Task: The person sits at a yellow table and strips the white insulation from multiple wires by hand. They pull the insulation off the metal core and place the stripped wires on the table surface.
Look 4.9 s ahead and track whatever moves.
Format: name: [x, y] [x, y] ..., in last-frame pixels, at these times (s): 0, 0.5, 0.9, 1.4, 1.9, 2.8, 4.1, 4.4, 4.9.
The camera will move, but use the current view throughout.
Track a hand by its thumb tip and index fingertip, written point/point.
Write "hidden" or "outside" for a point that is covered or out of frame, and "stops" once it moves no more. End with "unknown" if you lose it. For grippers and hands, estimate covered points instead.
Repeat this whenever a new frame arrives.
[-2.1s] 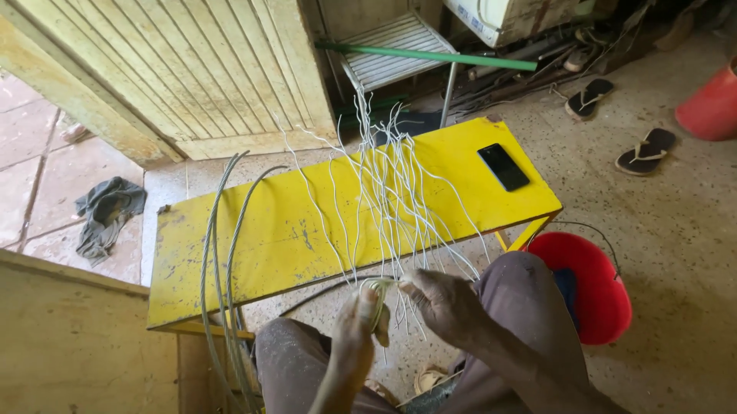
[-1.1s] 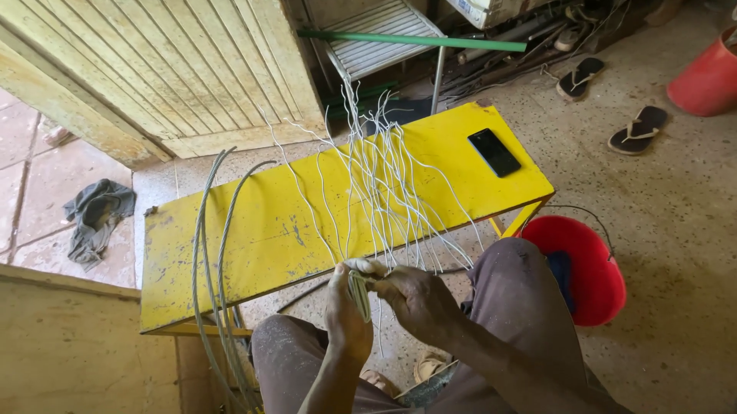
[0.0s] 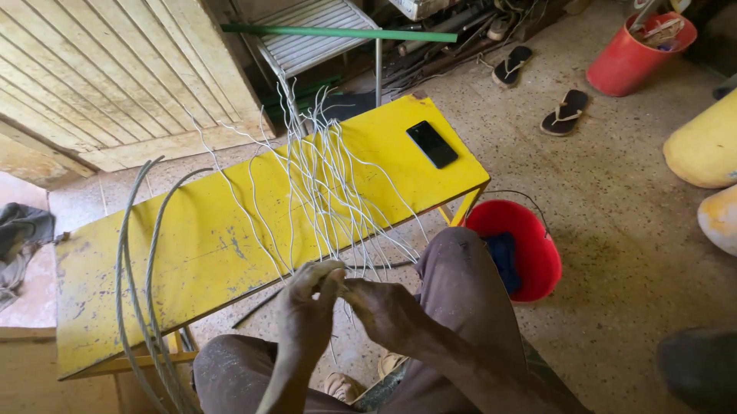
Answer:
long wavy white wire: [250, 221] [250, 221] [249, 227] [256, 243] [265, 240] [246, 246] [403, 252] [420, 273] [306, 292]
left hand: [341, 276]/[345, 269] [298, 279]/[299, 271] [297, 289]/[292, 293] [298, 299]/[307, 303] [302, 289]/[307, 290] [286, 300]/[286, 304] [267, 297]/[270, 288] [254, 299]/[268, 302] [241, 297]/[256, 287]
right hand: [346, 297]/[334, 288] [534, 222]/[547, 227] [452, 218]/[452, 207] [381, 253]/[376, 238] [367, 267]/[361, 256] [359, 286]/[354, 279] [329, 276]/[330, 259] [332, 286]/[324, 267] [323, 316]/[319, 291]

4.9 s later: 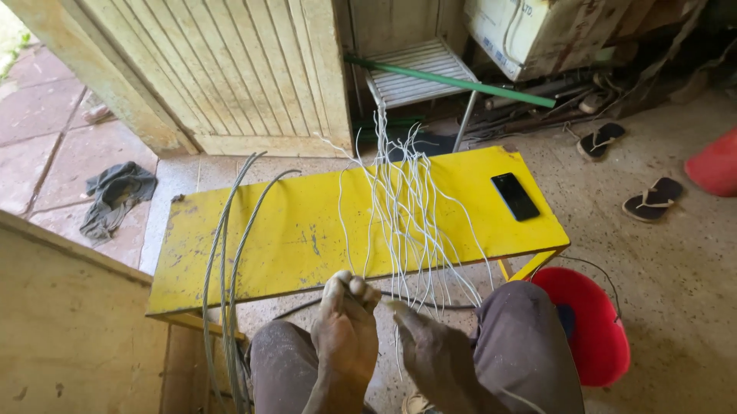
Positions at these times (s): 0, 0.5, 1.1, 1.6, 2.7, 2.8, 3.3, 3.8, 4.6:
long wavy white wire: [386, 296] [393, 301] [400, 294] [381, 289] [388, 295] [385, 292] [379, 281] [372, 296] [391, 310]
left hand: [330, 282]/[347, 277] [361, 294]/[372, 277] [370, 310]/[378, 308] [356, 276]/[371, 267] [366, 308]/[381, 317] [361, 292]/[378, 297] [356, 283]/[389, 274] [340, 273]/[378, 284] [380, 319]/[369, 320]
right hand: [396, 322]/[393, 298] [410, 312]/[399, 304] [435, 294]/[424, 288] [398, 302]/[404, 319] [412, 296]/[413, 298] [414, 296]/[409, 291] [407, 317]/[405, 299] [389, 322]/[386, 299] [427, 311]/[417, 293]

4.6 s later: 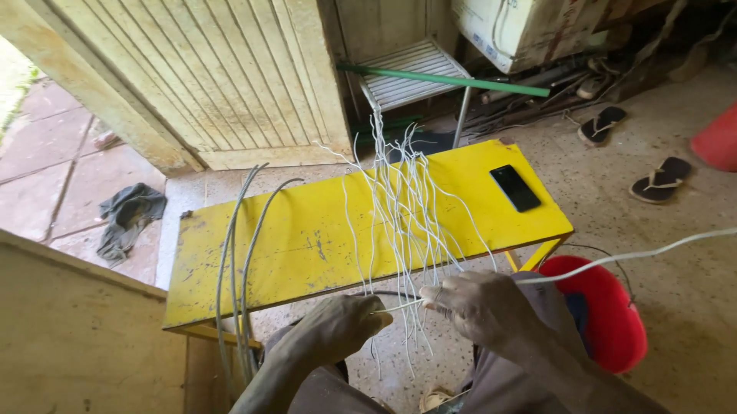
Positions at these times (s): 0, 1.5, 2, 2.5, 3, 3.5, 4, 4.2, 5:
long wavy white wire: [397, 307] [396, 292] [392, 278] [354, 279] [366, 273] [390, 275] [379, 283] [372, 288] [385, 270]
left hand: [387, 317]/[376, 318] [386, 318]/[386, 310] [372, 292]/[368, 295] [319, 259]/[348, 261] [349, 262]/[351, 244] [369, 287]/[380, 295] [349, 267]/[370, 260] [340, 276]/[360, 270] [361, 280]/[371, 291]
right hand: [432, 306]/[422, 289] [413, 298]/[411, 283] [438, 279]/[442, 276] [396, 330]/[401, 336] [417, 314]/[418, 308] [433, 275]/[450, 278] [406, 315]/[403, 316] [404, 326]/[393, 297] [438, 269]/[438, 267]

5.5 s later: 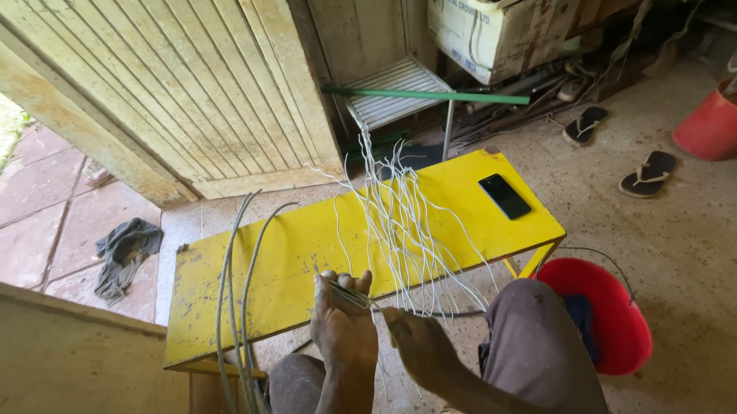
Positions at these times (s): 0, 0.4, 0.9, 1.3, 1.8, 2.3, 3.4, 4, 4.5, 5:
long wavy white wire: [350, 297] [386, 318] [386, 314] [356, 309] [378, 332] [388, 315] [404, 342] [400, 328] [392, 344] [452, 310]
left hand: [316, 285]/[331, 279] [382, 335]/[382, 317] [368, 329]/[372, 344] [328, 292]/[353, 284] [382, 348]/[383, 316] [373, 327]/[376, 335] [414, 351]/[395, 365] [387, 324]/[420, 345] [387, 340]/[401, 325] [415, 323]/[416, 299]
right hand: [391, 314]/[398, 348] [396, 326]/[426, 331] [431, 307]/[447, 310] [397, 342]/[392, 365] [414, 333]/[419, 334] [427, 309]/[430, 310] [413, 334]/[430, 318] [410, 315]/[424, 337] [391, 338]/[393, 310] [471, 294]/[454, 314]

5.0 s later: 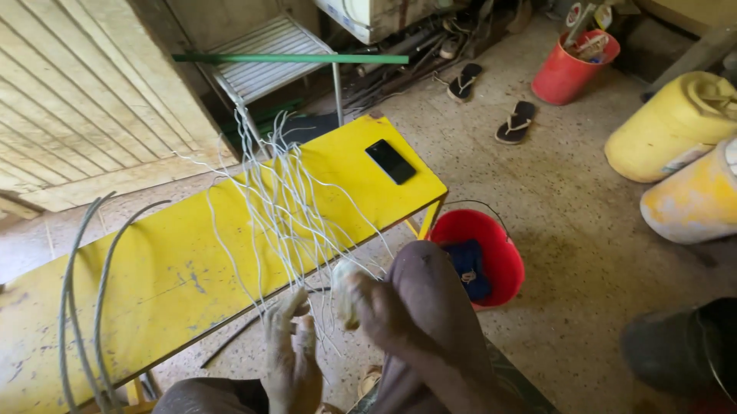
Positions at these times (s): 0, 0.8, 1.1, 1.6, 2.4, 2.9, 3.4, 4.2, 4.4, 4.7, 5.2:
long wavy white wire: [240, 278] [240, 278] [204, 283] [156, 304] [233, 314] [272, 296] [219, 325] [270, 333] [253, 338] [243, 326] [209, 335]
left hand: [302, 321]/[303, 292] [264, 336]/[262, 331] [257, 335]/[266, 323] [196, 363]/[193, 336] [213, 343]/[208, 320] [221, 326]/[224, 313] [188, 318]/[207, 302] [276, 334]/[276, 307] [270, 334]/[274, 333] [254, 323]/[279, 322] [192, 321]/[239, 303]
right hand: [360, 274]/[348, 297] [457, 228]/[458, 212] [390, 235]/[388, 226] [336, 257]/[333, 237] [311, 286]/[313, 273] [334, 282]/[341, 270] [306, 316]/[318, 314] [328, 308]/[331, 303] [305, 307]/[342, 315] [298, 306]/[320, 304] [291, 315]/[303, 314]

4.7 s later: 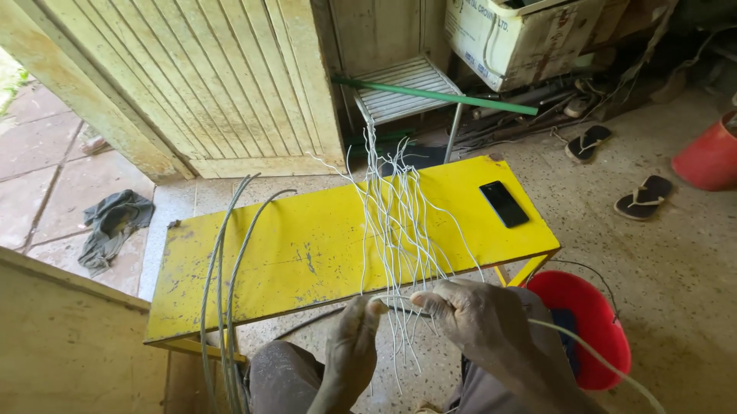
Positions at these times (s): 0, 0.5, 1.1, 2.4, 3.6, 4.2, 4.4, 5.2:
long wavy white wire: [397, 298] [378, 293] [409, 291] [376, 285] [352, 275] [315, 302] [314, 298] [301, 294]
left hand: [372, 306]/[389, 313] [336, 285]/[376, 283] [371, 272]/[392, 277] [340, 270]/[367, 269] [325, 299]/[338, 314] [273, 283]/[300, 282] [273, 283]/[301, 274] [267, 285]/[300, 289]
right hand: [416, 303]/[430, 309] [407, 309]/[411, 313] [493, 313]/[476, 305] [408, 303]/[421, 304] [430, 278]/[420, 270] [370, 344]/[389, 353] [376, 339]/[385, 340] [353, 301]/[358, 308]

